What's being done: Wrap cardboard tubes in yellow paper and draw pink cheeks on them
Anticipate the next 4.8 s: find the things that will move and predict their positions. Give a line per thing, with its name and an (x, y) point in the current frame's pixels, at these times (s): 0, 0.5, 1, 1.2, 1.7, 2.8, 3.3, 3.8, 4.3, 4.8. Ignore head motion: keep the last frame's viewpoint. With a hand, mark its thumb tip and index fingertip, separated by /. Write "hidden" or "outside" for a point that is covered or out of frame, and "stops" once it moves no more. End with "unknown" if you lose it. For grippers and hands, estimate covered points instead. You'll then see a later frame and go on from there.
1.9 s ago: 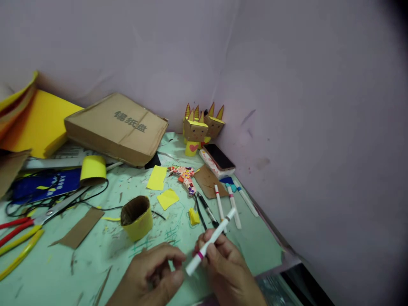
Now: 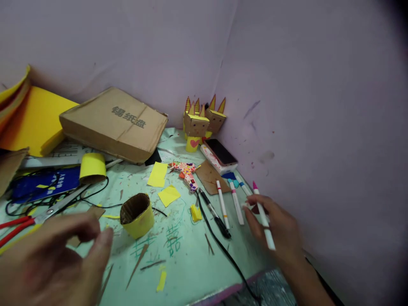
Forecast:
white marker with pink tip: (263, 218) (219, 213) (167, 188) (174, 187) (211, 175) (207, 198) (200, 198) stops
cardboard tube wrapped in yellow paper: (137, 216) (137, 216) (154, 225) (159, 221) (158, 217) stops
right hand: (243, 211)/(241, 203) (203, 206)/(205, 198) (144, 194)/(157, 182) (149, 190)/(163, 181) (200, 165)/(187, 169) (186, 196)/(180, 197) (181, 197)/(175, 200) stops

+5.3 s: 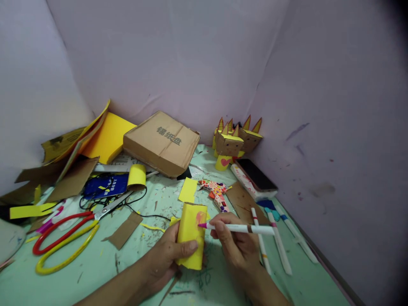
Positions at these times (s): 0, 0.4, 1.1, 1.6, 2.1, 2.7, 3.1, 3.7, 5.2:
right hand: (217, 222)/(211, 226) (219, 220)/(213, 221) (218, 217)/(211, 219) (222, 216)/(215, 218) (222, 215)/(215, 219) (217, 218)/(210, 219) (222, 216)/(214, 221) stops

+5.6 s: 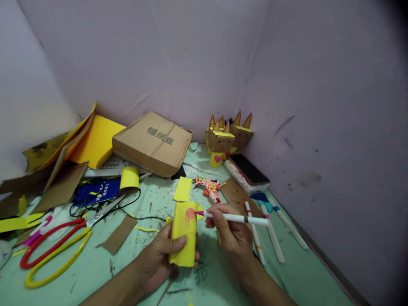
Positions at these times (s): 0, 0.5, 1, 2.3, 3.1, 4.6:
white marker with pink tip: (232, 218) (233, 219) (231, 220) (226, 224) stops
right hand: (214, 213)/(207, 216) (214, 212)/(207, 216) (212, 214)/(204, 217) (207, 219)/(200, 223) stops

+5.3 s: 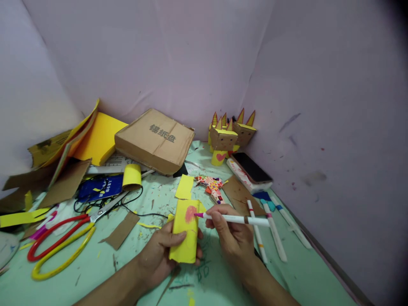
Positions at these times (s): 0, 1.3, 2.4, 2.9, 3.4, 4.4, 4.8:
white marker with pink tip: (231, 218) (243, 215) (220, 227) (221, 225) (226, 220) (222, 224) (229, 218)
left hand: (191, 234)/(195, 225) (203, 242)/(198, 223) (203, 235)/(198, 222) (202, 236)/(198, 222) (202, 238)/(198, 220) stops
right hand: (214, 213)/(207, 218) (223, 208)/(214, 212) (202, 224)/(195, 231) (204, 221)/(198, 230) (209, 214)/(203, 223) (205, 219)/(200, 228) (209, 214)/(204, 220)

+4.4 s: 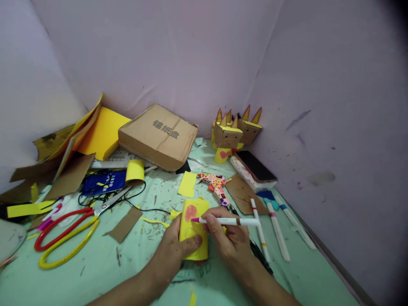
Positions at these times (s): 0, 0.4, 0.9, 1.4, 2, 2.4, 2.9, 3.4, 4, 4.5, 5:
white marker with pink tip: (226, 221) (233, 216) (231, 217) (229, 221) (231, 217) (228, 219) (234, 215) (235, 215) (227, 223) (233, 226) (235, 231)
cardboard tube wrapped in yellow paper: (194, 229) (195, 230) (195, 230) (196, 231) (195, 231) (195, 231) (196, 232) (196, 231) (196, 231) (192, 225) (186, 218)
left hand: (206, 234)/(201, 219) (206, 236)/(201, 216) (206, 236)/(202, 217) (207, 238)/(204, 218) (207, 237)/(202, 218) (207, 237)/(201, 218) (207, 240)/(202, 216) (207, 239)/(203, 216) (209, 237)/(204, 218) (192, 220)/(201, 209) (185, 212)/(192, 212)
right hand: (208, 216)/(203, 225) (213, 211)/(207, 217) (214, 211)/(208, 217) (208, 214)/(201, 215) (211, 213)/(205, 218) (211, 214)/(205, 221) (215, 210)/(209, 212) (215, 210)/(210, 212) (207, 217)/(201, 224) (211, 214)/(202, 211) (215, 227)/(202, 221)

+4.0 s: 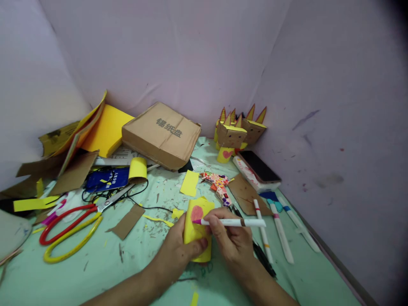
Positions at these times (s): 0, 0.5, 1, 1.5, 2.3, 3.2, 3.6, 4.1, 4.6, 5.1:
white marker with pink tip: (230, 223) (237, 226) (239, 232) (236, 230) (229, 230) (228, 226) stops
cardboard tube wrapped in yellow paper: (198, 230) (195, 224) (188, 216) (186, 215) (188, 217) stops
left hand: (212, 237)/(206, 217) (195, 219)/(204, 209) (188, 210)/(195, 211) (182, 202)/(198, 210) (185, 204)/(201, 207) stops
right hand: (210, 216)/(204, 223) (214, 213)/(205, 211) (219, 226)/(206, 220) (214, 224)/(203, 224) (209, 224)/(199, 228) (209, 222)/(199, 224) (211, 221)/(199, 226) (211, 220)/(201, 225) (209, 224)/(199, 230) (208, 222)/(198, 226)

